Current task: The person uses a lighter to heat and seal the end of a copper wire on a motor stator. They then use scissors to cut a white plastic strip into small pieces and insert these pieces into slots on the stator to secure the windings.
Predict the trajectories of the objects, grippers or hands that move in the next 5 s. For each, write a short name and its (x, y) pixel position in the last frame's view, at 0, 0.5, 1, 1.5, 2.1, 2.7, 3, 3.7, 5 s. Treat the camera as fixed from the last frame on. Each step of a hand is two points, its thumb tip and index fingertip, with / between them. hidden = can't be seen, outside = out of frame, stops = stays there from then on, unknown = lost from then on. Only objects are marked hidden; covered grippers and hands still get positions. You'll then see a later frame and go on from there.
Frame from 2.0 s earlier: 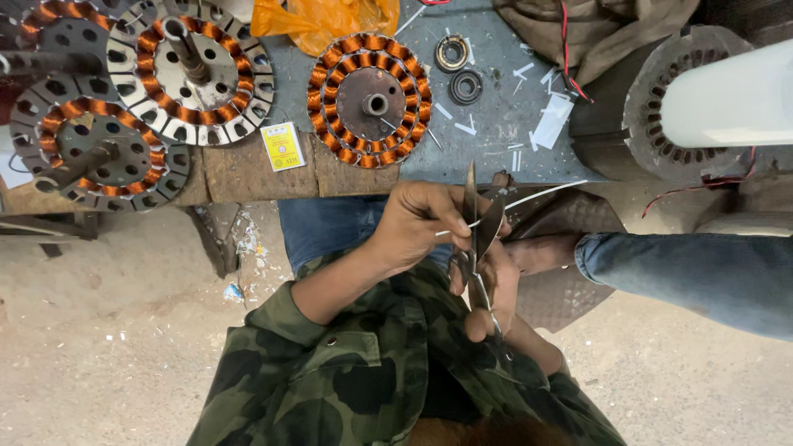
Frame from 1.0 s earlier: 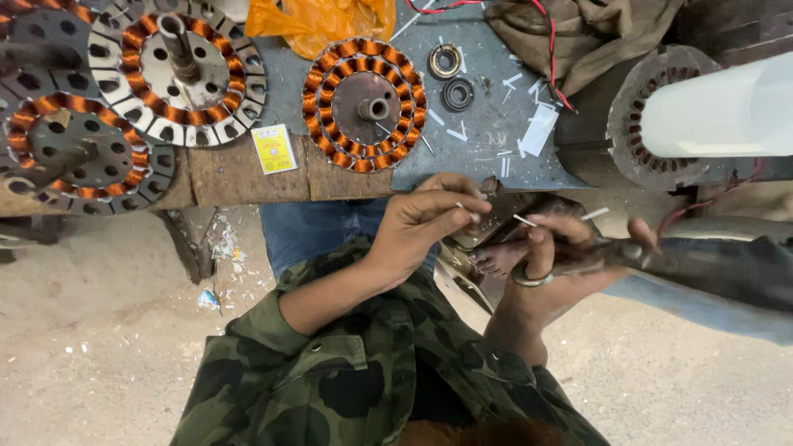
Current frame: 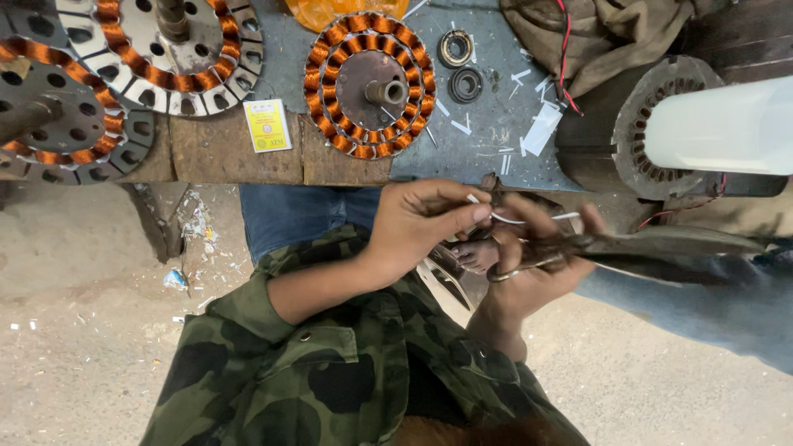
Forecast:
large metal scissors: (587, 247) (467, 244) (479, 221) (477, 238) (605, 228) (592, 258) (587, 248) (461, 243) (474, 238)
long white plastic strip: (527, 222) (534, 209) (540, 211) (525, 193) hidden hidden hidden (525, 206) (509, 206)
bunch of short white plastic pieces: (475, 199) (470, 181) (473, 194) (477, 205) (485, 226) (490, 209) (486, 204) (479, 181) (482, 192)
left hand: (477, 213)/(485, 197) (477, 194)/(480, 185) (475, 204)/(481, 190) (478, 211)/(475, 206) (482, 226)/(484, 223) (482, 215)/(490, 202) (482, 216)/(491, 200) (484, 195)/(488, 185) (488, 201)/(486, 194)
right hand: (503, 226)/(574, 212) (433, 298)/(465, 221) (437, 284)/(477, 192) (448, 308)/(450, 244) (531, 225)/(616, 209) (508, 226)/(605, 222) (505, 223)/(595, 210) (432, 294)/(457, 220) (443, 296)/(456, 231)

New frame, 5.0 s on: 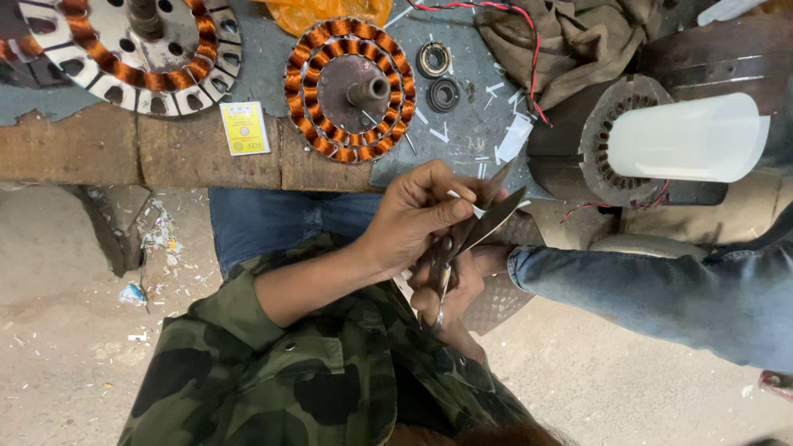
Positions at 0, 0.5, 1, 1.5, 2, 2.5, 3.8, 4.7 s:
large metal scissors: (451, 244) (452, 252) (458, 253) (591, 308) (575, 273) (548, 263) (460, 227) (537, 209)
long white plastic strip: (486, 212) (514, 202) (504, 209) (495, 215) (487, 221) (481, 217) (478, 201) hidden
bunch of short white plastic pieces: (460, 198) (468, 210) (471, 216) (461, 204) (465, 204) (468, 209) (459, 198) hidden
left hand: (466, 207)/(464, 200) (465, 209)/(463, 210) (465, 217)/(465, 214) (458, 199)/(456, 208) (462, 212)/(472, 202) (464, 218)/(472, 204) (464, 211)/(466, 200) (553, 305)/(585, 276)
right hand: (422, 302)/(433, 238) (438, 328)/(428, 267) (428, 259)/(439, 246) (521, 257)/(561, 246) (507, 231)/(574, 239) (485, 231)/(550, 231) (421, 282)/(451, 206) (476, 253)/(522, 214)

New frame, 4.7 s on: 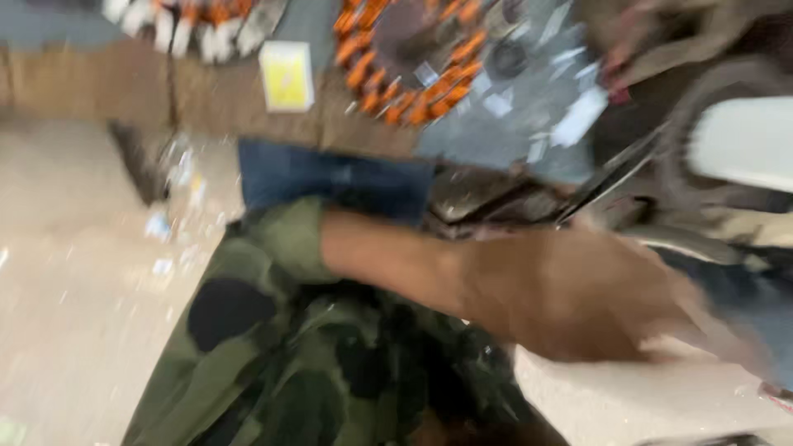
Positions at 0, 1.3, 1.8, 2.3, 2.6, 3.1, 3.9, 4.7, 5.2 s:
large metal scissors: (589, 198) (573, 64) stops
bunch of short white plastic pieces: hidden (472, 199) (510, 108) (502, 109) stops
short white plastic piece: hidden hidden hidden hidden hidden (463, 154) hidden (478, 150) (528, 182)
left hand: (601, 311)/(643, 286) (450, 214)/(451, 196) (447, 225)/(442, 198) (398, 148)/(394, 114) (405, 141)/(410, 94) (397, 138)/(423, 96) (414, 256)/(438, 238) (447, 161)/(473, 114) (480, 171)/(486, 154)
right hand: (514, 237)/(568, 200) (536, 157)/(547, 132) (510, 122)/(525, 109) (521, 112)/(545, 83) (530, 111)/(552, 88) (490, 136)/(500, 129) (508, 170)/(507, 162) (482, 158)/(495, 159) (550, 190)/(568, 180)

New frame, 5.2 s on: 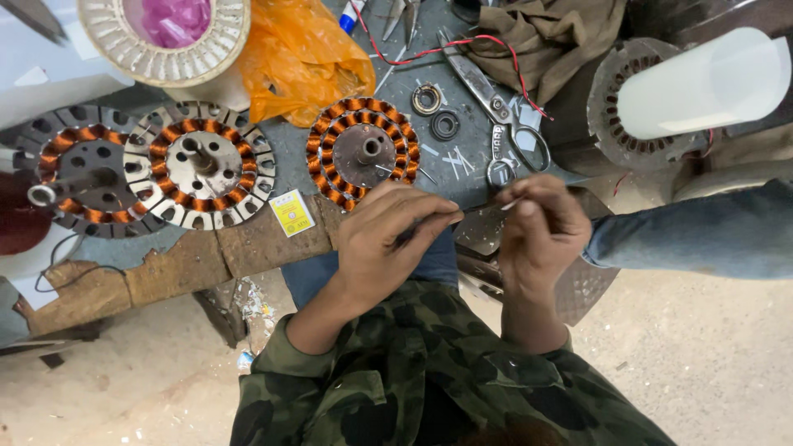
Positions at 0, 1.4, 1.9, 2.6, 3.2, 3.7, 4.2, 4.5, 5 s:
short white plastic piece: (509, 204) (486, 214) (471, 213) (426, 232) (391, 192) (390, 193) (390, 193) (390, 193) hidden
left hand: (453, 217)/(448, 204) (458, 236)/(445, 195) (434, 225)/(428, 202) (432, 254)/(438, 232) (428, 268)/(437, 242) (406, 279)/(409, 259) (394, 221)/(388, 212) (403, 267)/(404, 252) (416, 280)/(410, 270)
right hand: (528, 204)/(538, 191) (489, 217)/(505, 204) (476, 213)/(501, 195) (459, 246)/(471, 254) (422, 207)/(422, 194) (459, 190)/(463, 176) (458, 173)/(468, 167) (464, 205)/(469, 195) (405, 217)/(403, 207)

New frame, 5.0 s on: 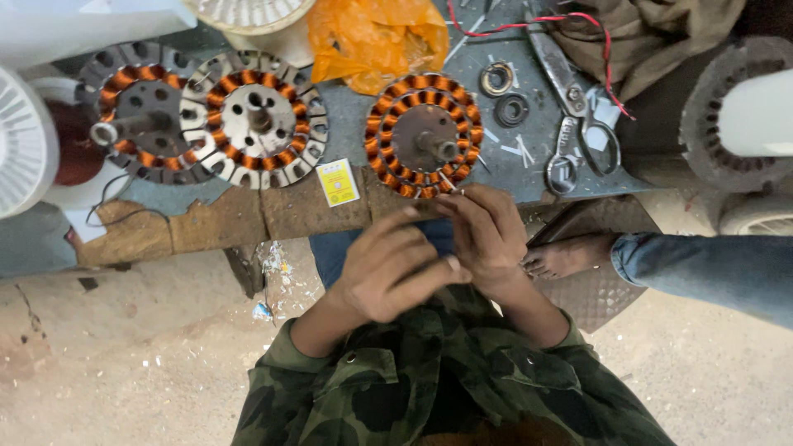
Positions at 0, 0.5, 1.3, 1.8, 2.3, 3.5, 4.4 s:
short white plastic piece: (447, 181) hidden hidden hidden (523, 238) (507, 245) (494, 244)
left hand: (454, 270)/(452, 260) (386, 179)/(376, 169) (428, 289)/(434, 265) (500, 245)/(508, 231) (515, 250)/(522, 239) (502, 254)/(502, 224) (486, 251)/(496, 233)
right hand: (449, 202)/(451, 192) (429, 204)/(436, 180) (489, 241)/(498, 232) (544, 237)/(544, 235) (525, 244)/(542, 222) (511, 247)/(528, 241) (513, 253)/(521, 257)

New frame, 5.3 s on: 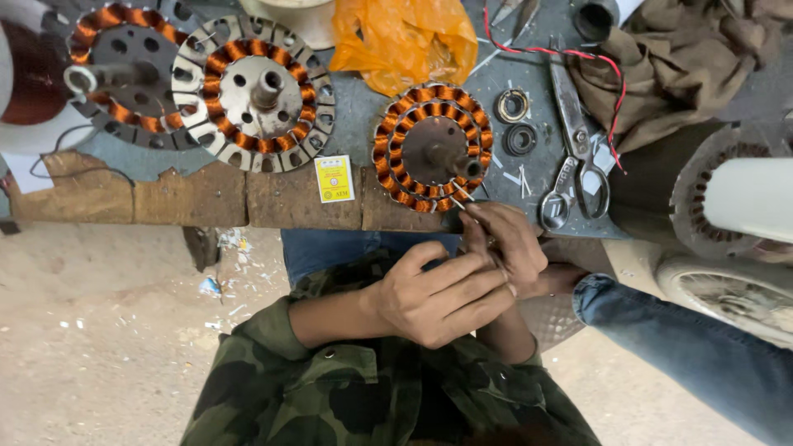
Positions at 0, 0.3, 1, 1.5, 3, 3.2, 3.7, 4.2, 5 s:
left hand: (491, 298)/(507, 287) (498, 296)/(512, 287) (467, 230)/(466, 193) (474, 210)/(472, 191) (452, 216)/(462, 199) (453, 215)/(462, 197) (459, 211)/(463, 195) stops
right hand: (466, 209)/(477, 204) (460, 209)/(474, 203) (512, 206)/(512, 197) (499, 194)/(514, 189) (496, 202)/(501, 186) (489, 212)/(494, 199) (490, 217)/(491, 201) (492, 207)/(500, 193) (495, 225)/(501, 215)

